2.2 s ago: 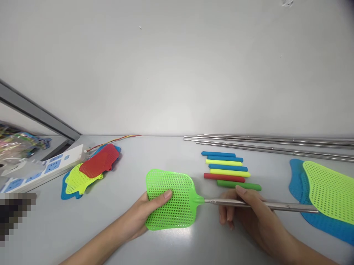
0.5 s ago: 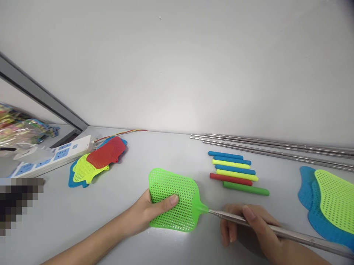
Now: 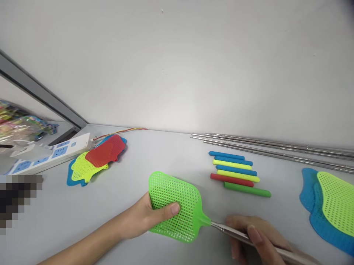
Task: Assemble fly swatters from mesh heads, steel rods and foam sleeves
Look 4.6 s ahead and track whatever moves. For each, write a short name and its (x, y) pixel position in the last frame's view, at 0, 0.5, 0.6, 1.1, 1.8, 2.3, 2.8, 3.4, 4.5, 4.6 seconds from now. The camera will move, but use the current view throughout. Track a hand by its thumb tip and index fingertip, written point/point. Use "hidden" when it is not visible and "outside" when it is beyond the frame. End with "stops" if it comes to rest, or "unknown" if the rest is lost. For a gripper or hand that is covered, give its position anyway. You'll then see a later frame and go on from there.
green mesh swatter head: (175, 206) (177, 210) (176, 212) (179, 204) (179, 198) stops
steel rod: (271, 248) (272, 248) (274, 248) (281, 233) (283, 225) (282, 223) (280, 221) (279, 221) (278, 217) (274, 216)
left hand: (180, 207)/(189, 198) (181, 212)/(192, 198) (181, 214)/(191, 198) (182, 206)/(192, 194) (180, 194)/(186, 183) (182, 194)/(187, 184) (183, 192)/(186, 179) (184, 192)/(185, 178) (183, 188)/(184, 179) (184, 189)/(185, 181)
right hand: (244, 224)/(238, 262) (245, 222)/(248, 263) (246, 222)/(249, 262) (243, 209)/(241, 250) (242, 199)/(238, 235) (242, 199)/(238, 235) (243, 196)/(239, 236) (244, 196)/(241, 237) (243, 239)/(230, 232) (239, 229)/(223, 209)

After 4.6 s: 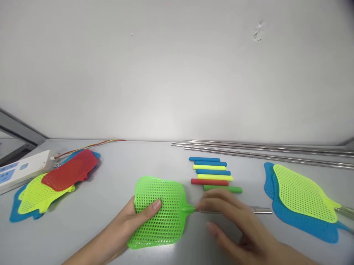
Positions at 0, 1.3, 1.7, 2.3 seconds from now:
green mesh swatter head: (159, 212) (167, 242) (166, 237) (166, 228)
left hand: (164, 201)/(166, 192) (172, 245)/(165, 231) unknown
right hand: (213, 230)/(199, 213) (211, 257)/outside (213, 259)/outside (207, 247)/(201, 263)

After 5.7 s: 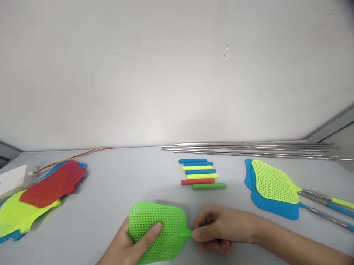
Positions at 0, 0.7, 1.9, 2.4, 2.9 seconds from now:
green mesh swatter head: (158, 231) (159, 230) (160, 229) (158, 227) (156, 220)
steel rod: hidden (229, 242) (229, 248) (226, 243) (233, 221)
green foam sleeve: (209, 186) (209, 186) (217, 208) (241, 207) (264, 205)
left hand: (163, 221)/(158, 218) (164, 219)/(170, 220) (161, 221)/(170, 221) (160, 217)/(171, 211) (155, 208)/(166, 203)
right hand: (196, 240)/(204, 254) (193, 228)/(196, 251) (211, 210)/(213, 209) unknown

